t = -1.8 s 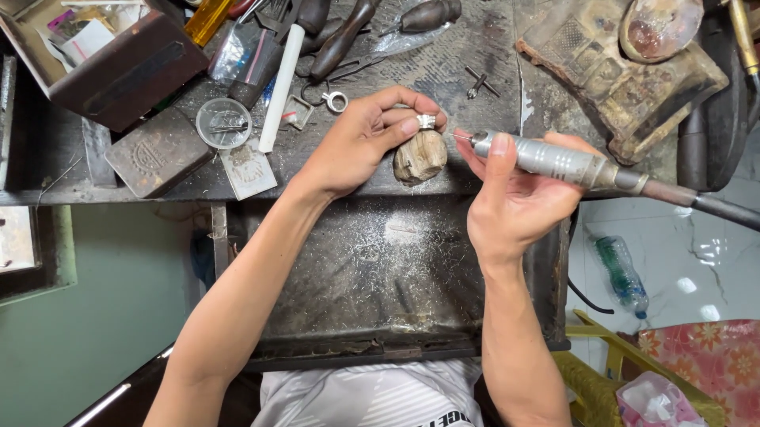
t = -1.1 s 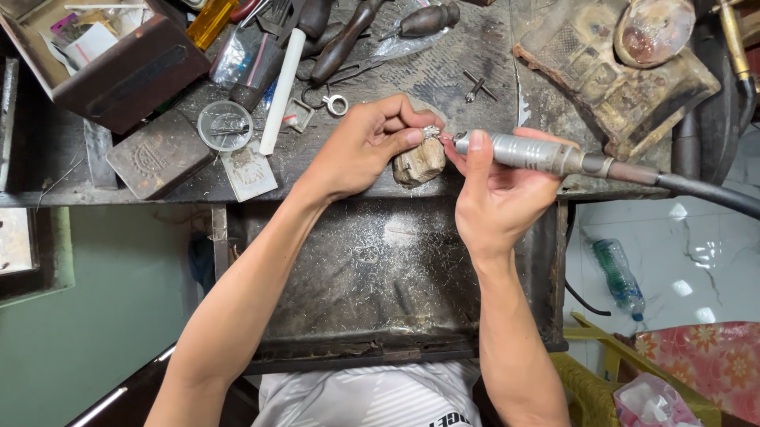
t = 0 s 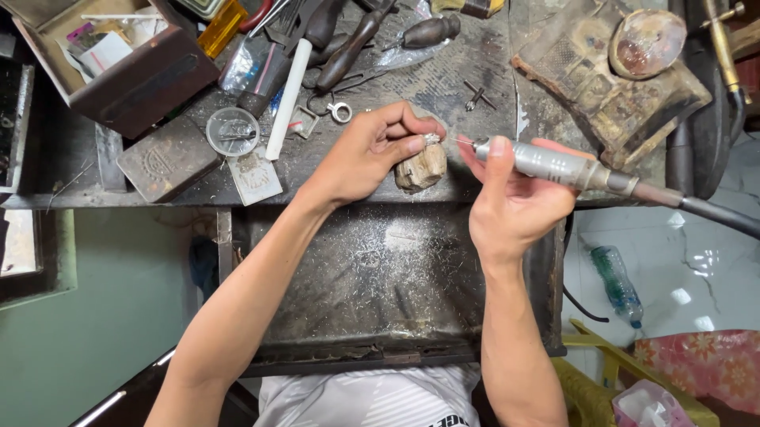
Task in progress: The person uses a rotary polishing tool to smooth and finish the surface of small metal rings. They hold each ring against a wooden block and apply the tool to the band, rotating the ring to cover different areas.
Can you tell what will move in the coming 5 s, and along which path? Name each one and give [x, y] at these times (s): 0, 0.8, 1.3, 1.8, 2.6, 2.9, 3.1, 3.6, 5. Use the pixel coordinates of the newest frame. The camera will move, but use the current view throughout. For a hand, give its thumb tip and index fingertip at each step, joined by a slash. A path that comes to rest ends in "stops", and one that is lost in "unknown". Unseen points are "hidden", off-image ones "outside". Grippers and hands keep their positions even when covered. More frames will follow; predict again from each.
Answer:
silver rotary tool handpiece: [546, 165] [557, 164] [544, 170] [517, 170] [533, 162] [526, 159] [526, 156] [523, 154] [515, 150]
silver ring: [431, 139] [391, 137] [391, 137] [391, 137] [421, 138] [428, 138] stops
white wax stick: [289, 100] [289, 100] [320, 100] [395, 169] [282, 110] stops
left hand: [428, 142]/[432, 137] [373, 136]/[380, 120] [326, 108]/[317, 97] [399, 171]/[396, 161] [414, 144]/[431, 120] [423, 142]/[431, 132] [426, 142]/[430, 129] [426, 140]/[426, 139] [424, 142]/[424, 142]
right hand: [500, 139]/[522, 136] [522, 141]/[540, 136] [508, 149]/[524, 143] [476, 159]/[493, 151] [503, 147]/[512, 138] [487, 143]/[499, 135] [486, 141]/[498, 134] [485, 139]/[496, 133] [462, 136]/[489, 131]

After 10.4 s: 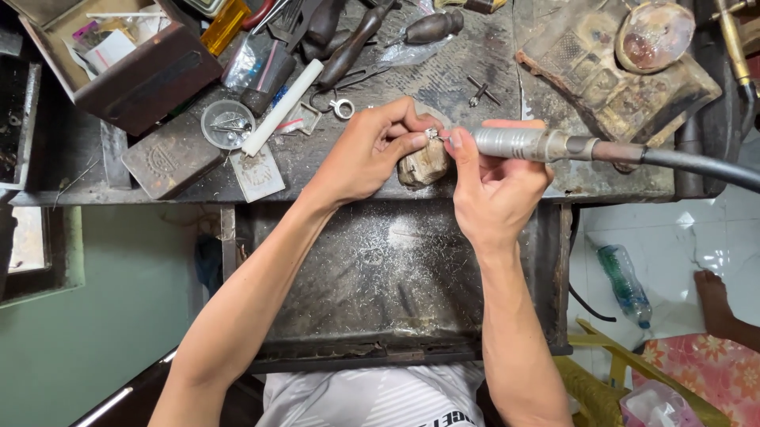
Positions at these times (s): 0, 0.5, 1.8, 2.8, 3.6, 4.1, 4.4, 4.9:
silver rotary tool handpiece: [511, 144] [517, 144] [519, 152] [514, 148] [523, 155] [521, 154] [520, 154] [516, 149]

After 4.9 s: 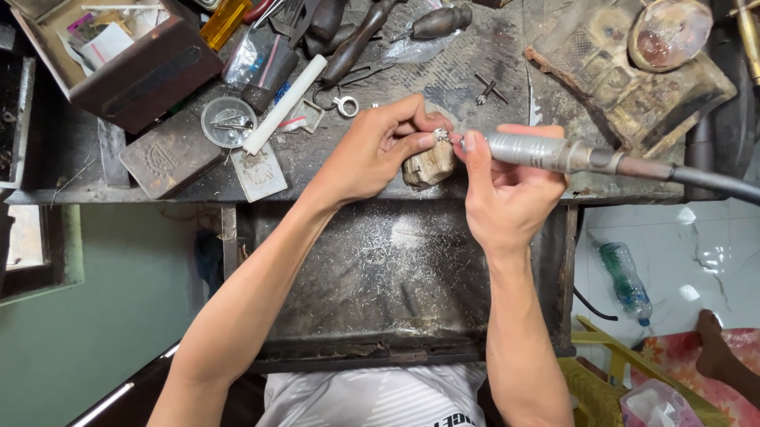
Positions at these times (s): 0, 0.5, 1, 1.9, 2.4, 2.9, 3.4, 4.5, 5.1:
silver rotary tool handpiece: [525, 151] [523, 149] [538, 161] [562, 169] [561, 167] [555, 163] [549, 163] [572, 167] [557, 167]
silver ring: [441, 134] [440, 136] [438, 134] [431, 128] [433, 131] [433, 130] [433, 135] [388, 140] [387, 133]
white wax stick: [285, 104] [285, 104] [285, 104] [285, 104] [285, 104] [285, 104] [285, 104] [285, 104] [298, 79]
left hand: [436, 139]/[431, 138] [434, 139]/[428, 140] [433, 138]/[438, 131] [435, 139]/[445, 111] [433, 140]/[447, 123] [431, 138]/[445, 126] [428, 140]/[448, 127] [378, 149]/[394, 128] [303, 85]/[279, 79]
right hand: [469, 133]/[491, 130] [468, 133]/[493, 132] [481, 138]/[499, 133] [511, 142]/[527, 135] [511, 142]/[523, 134] [505, 139]/[518, 132] [501, 141]/[514, 134] [532, 140]/[568, 140] [512, 142]/[550, 143]

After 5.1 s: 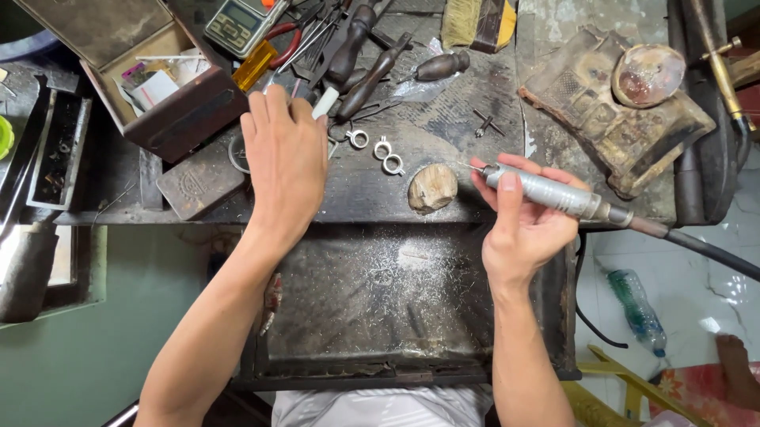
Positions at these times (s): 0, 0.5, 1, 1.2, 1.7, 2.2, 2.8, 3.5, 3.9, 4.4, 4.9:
silver rotary tool handpiece: [549, 193] [509, 208] [541, 202] [551, 197] [537, 182] [530, 180] [529, 179] [528, 177] [524, 176] [522, 175] [518, 177]
silver ring: [393, 164] [393, 164] [393, 164] [407, 170] [442, 164] stops
white wax stick: [316, 115] [405, 204] [324, 161] [294, 145] stops
left hand: [320, 120]/[299, 115] [405, 181]/[405, 183] [370, 141]/[373, 116] [400, 174]/[414, 154] [436, 168]/[443, 157] [438, 167]/[438, 165] stops
right hand: [507, 171]/[542, 171] [460, 198]/[491, 192] [494, 184]/[549, 175] [517, 181]/[554, 173] [505, 171]/[509, 159] [499, 167]/[504, 160] [495, 167]/[499, 160] [490, 163]/[497, 157] [483, 164]/[495, 159] [477, 164]/[494, 159] [472, 165]/[490, 159]

